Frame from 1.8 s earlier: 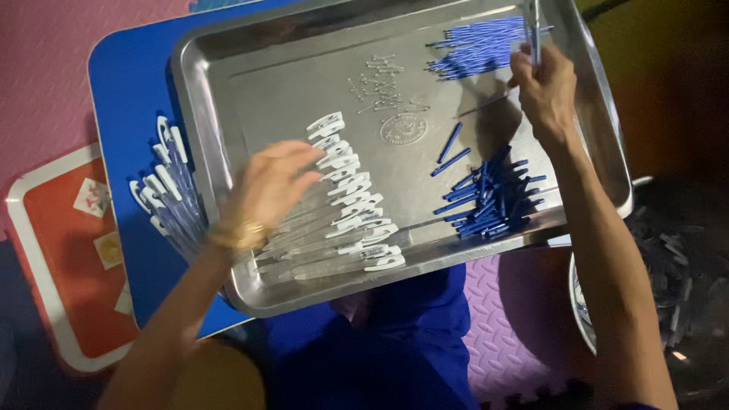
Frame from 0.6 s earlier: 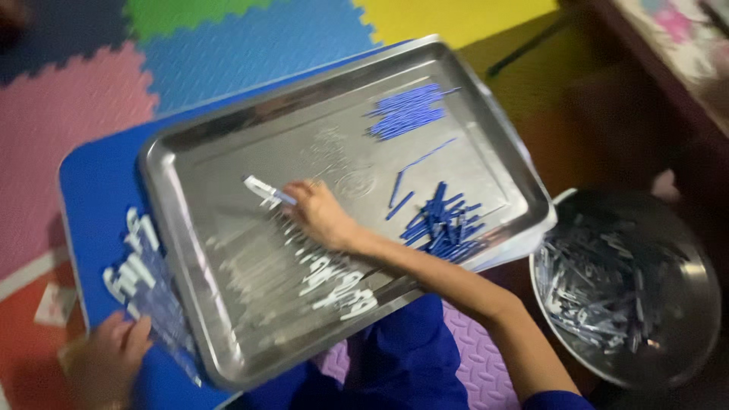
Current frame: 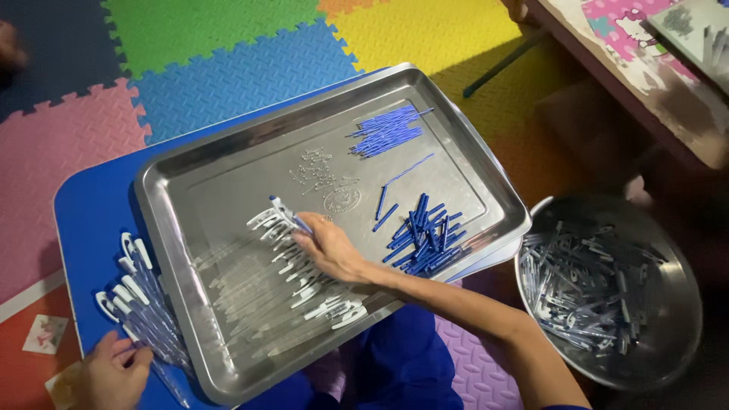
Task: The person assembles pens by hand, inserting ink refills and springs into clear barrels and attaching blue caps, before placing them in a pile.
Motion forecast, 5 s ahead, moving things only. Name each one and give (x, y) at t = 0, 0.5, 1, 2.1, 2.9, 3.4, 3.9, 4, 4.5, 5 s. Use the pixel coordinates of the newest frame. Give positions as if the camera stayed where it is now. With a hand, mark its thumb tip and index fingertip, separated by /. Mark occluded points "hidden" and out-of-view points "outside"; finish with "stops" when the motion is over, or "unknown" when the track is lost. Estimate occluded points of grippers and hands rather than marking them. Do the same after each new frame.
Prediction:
clear pen with white clip and blue button: (296, 222) (303, 235) (339, 218) (344, 226) (343, 257) (360, 240) (324, 327) (326, 325) (314, 223) (410, 152)
clear pen barrel with white clip: (157, 370) (143, 372) (101, 371) (244, 278) (276, 259) (279, 268) (294, 265) (294, 262) (291, 297) (281, 307)
left hand: (148, 349)/(114, 335) (141, 355)/(110, 342) (106, 390)/(119, 371) (269, 267)/(282, 253) (280, 275)/(287, 250) (303, 270)/(298, 244) (292, 287)/(279, 258) (290, 283)/(280, 254) (292, 307)/(295, 267) (287, 317)/(299, 278)
right hand: (294, 237)/(289, 225) (306, 252)/(299, 232) (322, 238)/(316, 246) (293, 250)/(301, 245) (292, 262)/(289, 253) (310, 250)/(318, 249) (302, 287)/(299, 289) (301, 291)/(291, 279) (306, 260)/(300, 266) (384, 183)/(381, 193)

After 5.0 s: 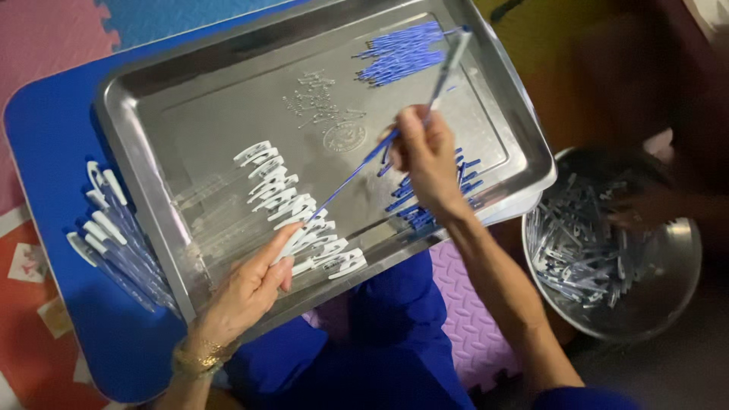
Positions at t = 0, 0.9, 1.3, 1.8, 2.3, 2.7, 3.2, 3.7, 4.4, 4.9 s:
clear pen with white clip and blue button: (442, 80) (502, 70) (483, 112) (406, 104) (397, 64) (438, 82) (408, 84) (437, 61) (353, 152) (349, 156)
clear pen barrel with white clip: (279, 256) (327, 144) (329, 102) (278, 87) (225, 163) (216, 159) stops
clear pen barrel with white clip: (111, 271) (111, 271) (111, 271) (111, 271) (111, 271) (108, 270) (88, 270) (174, 216) (267, 208) (277, 210)
thin blue ink refill: (336, 194) (390, 124) (391, 92) (391, 92) hidden hidden hidden hidden hidden hidden
dark blue pen plunger: (382, 146) (438, 110) (461, 154) hidden hidden hidden hidden hidden hidden hidden
left hand: (286, 263)/(298, 222) (354, 144)/(352, 141) (343, 109)/(347, 93) (294, 102)/(288, 113) (226, 153)/(233, 137) (104, 241)/(79, 263) (96, 274)/(88, 282) (193, 227)/(197, 205) (276, 209)/(288, 188) (291, 210)/(289, 183)
right hand: (406, 117)/(400, 130) (464, 91)/(459, 96) (465, 142)/(466, 142) (417, 117)/(410, 106) (411, 77)/(406, 69) (419, 105)/(411, 110) (411, 106)/(423, 117) (432, 77)/(436, 95) (286, 184)/(298, 175) (283, 189)/(296, 181)

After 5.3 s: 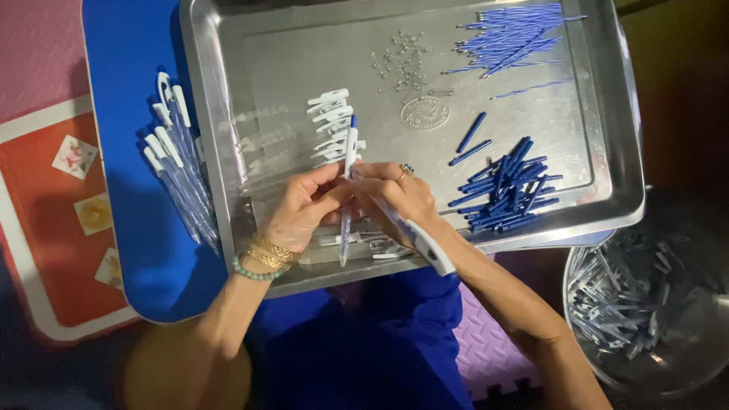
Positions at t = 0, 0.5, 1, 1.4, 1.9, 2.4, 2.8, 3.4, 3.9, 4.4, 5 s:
clear pen with white clip and blue button: (410, 230) (410, 113) (546, 67) (498, 149) (574, 22) (590, 15) (603, 18) (626, 59) (514, 45) (553, 74) (441, 158)
clear pen barrel with white clip: (347, 191) (352, 227) (331, 257) (353, 239) (350, 141) (371, 60) (424, 84) (298, 121) (289, 115) stops
clear pen barrel with white clip: (172, 196) (172, 196) (172, 196) (172, 196) (172, 196) (172, 196) (172, 196) (172, 196) (174, 204) (176, 210) (306, 186)
thin blue ink refill: hidden hidden (361, 205) (398, 187) (483, 80) (496, 74) hidden hidden hidden hidden hidden
left hand: (356, 190)/(358, 167) (360, 231)/(375, 182) (342, 257)/(367, 191) (368, 236)/(396, 179) (366, 141)/(395, 105) (386, 77)/(391, 83) (438, 91)/(436, 89) (325, 158)/(336, 137) (191, 132)/(185, 113) (175, 195)/(169, 200) (305, 187)/(321, 161)
right hand: (363, 195)/(360, 190) (378, 152)/(375, 163) (504, 113)/(504, 122) (469, 172)/(463, 167) (527, 50)/(513, 70) (556, 40)/(541, 51) (556, 44)/(540, 57) (597, 79)/(587, 87) (511, 71)/(513, 69) (511, 100)/(491, 118) (362, 176)/(376, 167)

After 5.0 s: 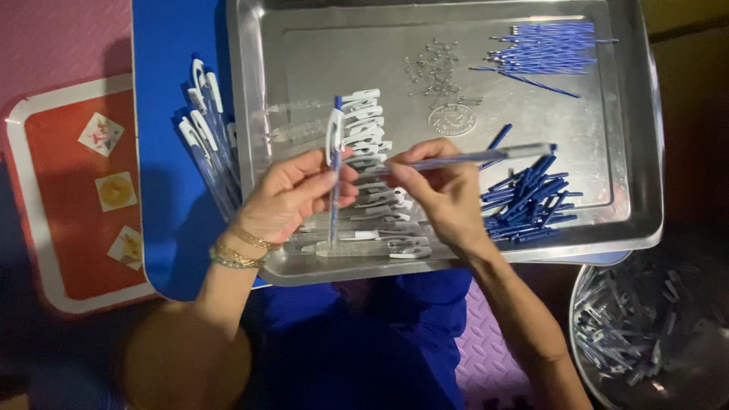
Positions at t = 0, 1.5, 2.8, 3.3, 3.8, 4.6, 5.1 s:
clear pen with white clip and blue button: (473, 157) (478, 109) (511, 67) (576, 63) (594, 68) (622, 77) (552, 163)
clear pen barrel with white clip: (335, 173) (392, 208) (405, 106) (391, 58) (360, 69) (319, 95) (319, 95)
clear pen barrel with white clip: (205, 169) (205, 169) (205, 169) (205, 169) (205, 169) (204, 174) (277, 147)
thin blue ink refill: hidden hidden hidden (483, 78) (542, 83) hidden hidden
left hand: (334, 174)/(350, 151) (397, 212)/(409, 178) (409, 99)/(410, 102) (413, 44)/(397, 68) (362, 68)/(377, 65) (207, 172)/(194, 161) (277, 160)/(293, 136)
right hand: (392, 168)/(406, 161) (426, 140)/(410, 141) (470, 88)/(433, 96) (526, 75)/(516, 81) (601, 64)/(587, 75) (577, 99)/(565, 100) (471, 145)/(470, 172)

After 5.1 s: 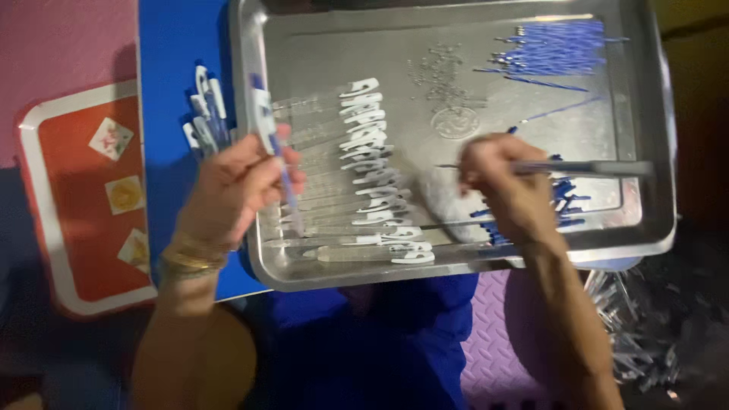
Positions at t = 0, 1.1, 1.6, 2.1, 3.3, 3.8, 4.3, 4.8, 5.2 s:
clear pen with white clip and blue button: (558, 167) (475, 153) (475, 165) (482, 180) (479, 116) (603, 86) (558, 104) (552, 72) (590, 63)
clear pen barrel with white clip: (277, 154) (372, 178) (373, 184) (375, 183) (389, 216) (381, 219) (395, 132) (393, 37) (341, 98)
thin blue ink refill: hidden hidden hidden hidden hidden hidden hidden (479, 84) (527, 86)
dark blue pen plunger: hidden hidden hidden hidden (433, 160) (540, 135) hidden hidden hidden
left hand: (279, 166)/(296, 141) (386, 187)/(388, 158) (378, 187)/(390, 172) (381, 190)/(393, 167) (403, 216)/(412, 192) (395, 221)/(412, 182) (425, 131)/(422, 138) (420, 41)/(417, 39) (364, 83)/(365, 97)
right hand: (475, 149)/(474, 176) (408, 154)/(414, 156) (413, 161)/(422, 161) (408, 171)/(420, 169) (438, 154)/(423, 162) (567, 109)/(558, 122) (515, 128)/(489, 126) (500, 97)/(499, 106) (573, 71)/(572, 77)

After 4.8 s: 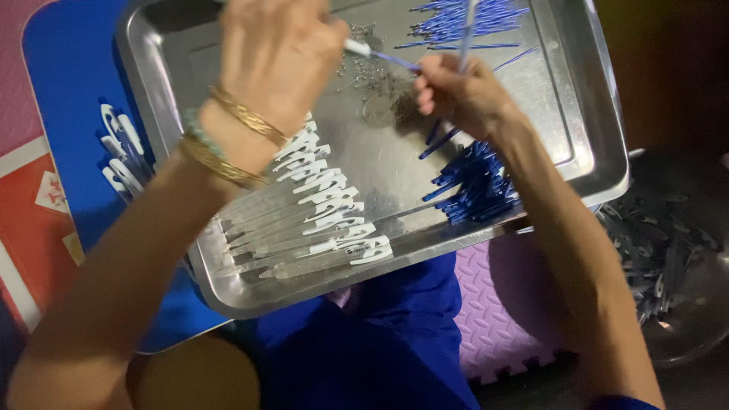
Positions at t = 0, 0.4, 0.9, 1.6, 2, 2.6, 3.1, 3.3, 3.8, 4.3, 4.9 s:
clear pen with white clip and blue button: (467, 34) (510, 15) (480, 35) (472, 47) (531, 12) (474, 29) (518, 41) (482, 51) (457, 163) (434, 171) (381, 206)
clear pen barrel with white clip: (302, 28) (270, 103) (243, 111) (243, 111) (243, 111) hidden hidden hidden hidden hidden hidden
clear pen with white clip and blue button: (139, 215) (139, 215) (139, 215) (139, 215) (140, 216) (339, 105) (339, 67) (336, 106) (321, 175) (324, 180) (325, 189)
thin blue ink refill: (399, 61) (454, 51) (446, 44) hidden hidden hidden hidden hidden hidden hidden hidden
left hand: (321, 30)/(315, 28) (279, 85)/(285, 99) (245, 145)/(244, 119) (135, 203)/(107, 181) (140, 211)/(113, 184) (370, 108)/(364, 100) (353, 72)/(348, 62) (349, 102)/(352, 109) (339, 182)/(342, 155) (349, 191)/(347, 158) (348, 200)/(346, 168)
right hand: (423, 70)/(424, 81) (495, 27)/(496, 33) (519, 17)/(485, 15) (505, 24)/(482, 27) (505, 20)/(505, 31) (449, 51)/(444, 70) (528, 54)/(526, 40) (491, 61)/(485, 54) (376, 166)/(382, 155) (349, 165)/(357, 163) (359, 179)/(355, 175)

